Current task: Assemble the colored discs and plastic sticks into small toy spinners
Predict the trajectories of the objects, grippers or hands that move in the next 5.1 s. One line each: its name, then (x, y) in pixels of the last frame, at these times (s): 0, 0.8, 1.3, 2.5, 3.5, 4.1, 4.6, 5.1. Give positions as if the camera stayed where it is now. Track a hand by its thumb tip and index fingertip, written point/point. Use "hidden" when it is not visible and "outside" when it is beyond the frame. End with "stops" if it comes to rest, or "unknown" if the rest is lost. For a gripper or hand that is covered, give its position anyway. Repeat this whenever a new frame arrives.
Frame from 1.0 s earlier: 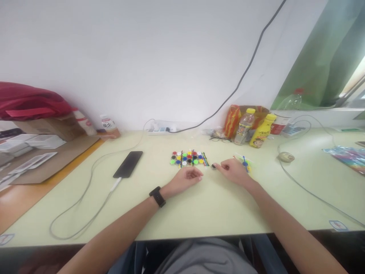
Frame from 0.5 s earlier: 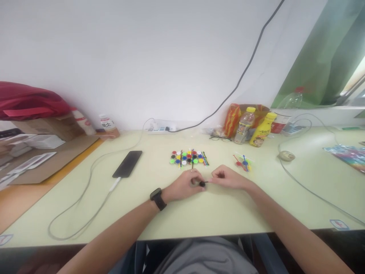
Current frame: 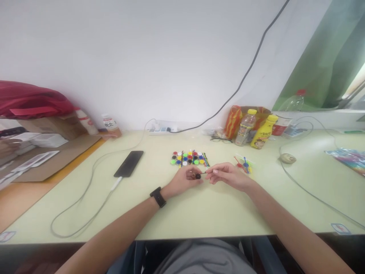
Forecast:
black disc spinner: (198, 176) (200, 175) (199, 176) (203, 175) (202, 172) (201, 170) (203, 173) (208, 176)
left hand: (204, 182)/(201, 175) (205, 179)/(207, 176) (203, 178)/(204, 174) (204, 177)/(204, 174) (203, 176)/(200, 171) (201, 172)/(200, 168) (203, 179)/(201, 171) (205, 181)/(204, 174)
right hand: (213, 172)/(206, 173) (205, 174)/(206, 177) (205, 176)/(205, 179) (212, 164)/(208, 162) (206, 174)/(209, 172) (208, 170)/(207, 172) (208, 171)/(207, 167) (207, 172)/(211, 175)

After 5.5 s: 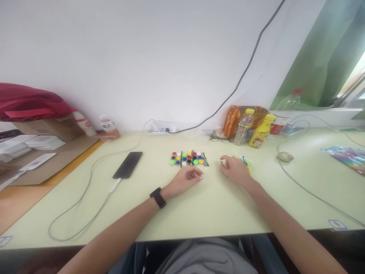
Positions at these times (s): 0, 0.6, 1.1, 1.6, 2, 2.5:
black disc spinner: (224, 164) (226, 169) (216, 179) (204, 192) stops
blue disc spinner: (245, 162) hidden hidden (204, 188) (204, 189) (207, 187)
green disc spinner: (249, 164) hidden hidden hidden (200, 185) (202, 185)
yellow disc spinner: (249, 169) (249, 169) (249, 169) (249, 169) (232, 177) (214, 185)
left hand: (204, 178)/(203, 177) (202, 176)/(201, 177) (201, 175)/(200, 176) (204, 180)/(204, 169) (209, 203)/(210, 185) (208, 198)/(208, 183)
right hand: (223, 166)/(221, 162) (224, 163)/(226, 158) (226, 171)/(219, 164) (201, 197)/(195, 179) (240, 173)/(234, 170) (218, 187)/(210, 174)

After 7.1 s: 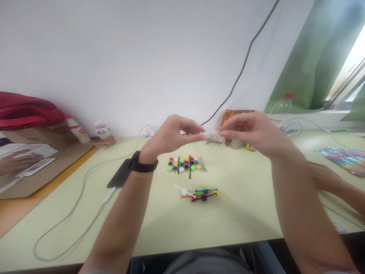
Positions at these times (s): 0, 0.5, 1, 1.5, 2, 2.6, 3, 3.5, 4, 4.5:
clear plastic bag: (212, 145) (200, 157) (208, 164) (202, 152) (197, 147) (196, 149) (203, 149) (199, 143) (198, 134) (197, 144)
left hand: (208, 140)/(206, 136) (192, 143)/(189, 147) (192, 151)/(193, 149) (193, 149)/(192, 148) (180, 138)/(178, 141) (194, 137)/(197, 130) (198, 153)/(211, 147) (200, 144)/(203, 146) (198, 133)/(196, 132) (196, 167)/(210, 152)
right hand: (223, 135)/(222, 135) (203, 140)/(203, 141) (199, 141)/(204, 146) (199, 152)/(205, 153) (212, 140)/(213, 142) (204, 133)/(202, 126) (205, 137)/(198, 127) (212, 125)/(197, 124) (210, 152)/(187, 138) (208, 166)/(189, 143)

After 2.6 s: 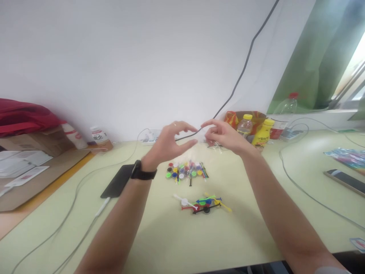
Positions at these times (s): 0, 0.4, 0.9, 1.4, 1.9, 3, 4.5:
clear plastic bag: (197, 155) (204, 155) (200, 148) (198, 139) (198, 150) (198, 144) (195, 156)
left hand: (194, 142)/(197, 134) (199, 160)/(213, 153) (201, 150)/(204, 152) (198, 138)/(196, 136) (196, 177)/(212, 159) (184, 139)/(188, 144) (193, 160)/(212, 149)
right hand: (206, 137)/(203, 130) (206, 141)/(198, 131) (214, 129)/(197, 127) (212, 158)/(187, 142) (210, 174)/(189, 148) (221, 156)/(207, 142) (205, 149)/(206, 146)

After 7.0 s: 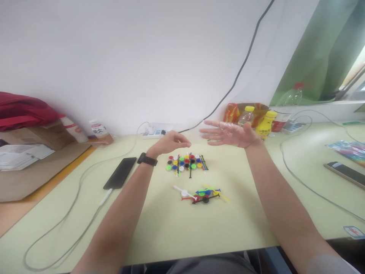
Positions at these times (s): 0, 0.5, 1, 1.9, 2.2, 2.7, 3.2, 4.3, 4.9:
white disc spinner: (184, 193) (184, 193) (184, 193) (184, 193) (184, 193) (184, 193) (179, 184) (196, 146) (196, 150)
clear plastic bag: (222, 132) (225, 135) (215, 143) (196, 156) (196, 156) (162, 139) (166, 144) (185, 153) (187, 155)
left hand: (192, 145)/(191, 146) (190, 146)/(192, 139) (191, 147)/(191, 143) (199, 180)/(220, 153) (197, 182)/(217, 160) (168, 143)/(175, 137) (174, 147)/(182, 139) (192, 149)/(202, 144) unknown
right hand: (248, 121)/(205, 123) (242, 131)/(204, 129) unknown

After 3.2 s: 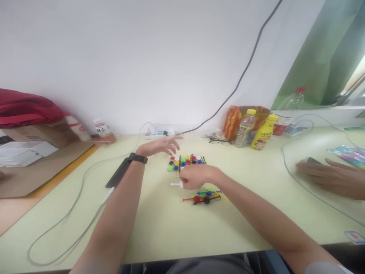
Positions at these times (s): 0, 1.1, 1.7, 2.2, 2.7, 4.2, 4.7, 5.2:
red disc spinner: (197, 199) (197, 199) (197, 199) (197, 199) (197, 199) (215, 122) (208, 125) (206, 131)
green disc spinner: (202, 194) (202, 194) (202, 194) (202, 194) (202, 194) (210, 130) (203, 132) (201, 140)
white disc spinner: (181, 184) (200, 147) (199, 151) (198, 154) hidden hidden hidden hidden
clear plastic bag: (168, 144) (187, 153) (189, 155) (189, 155) (183, 151) (183, 151) (187, 152) (188, 153)
left hand: (177, 148)/(184, 140) (194, 149)/(204, 145) unknown
right hand: (187, 187)/(193, 187) (208, 143)/(205, 144) (209, 146)/(207, 149) (208, 147)/(207, 148) (213, 174)/(212, 173) (215, 120)/(217, 121) (209, 123)/(210, 124) (206, 125)/(206, 127)

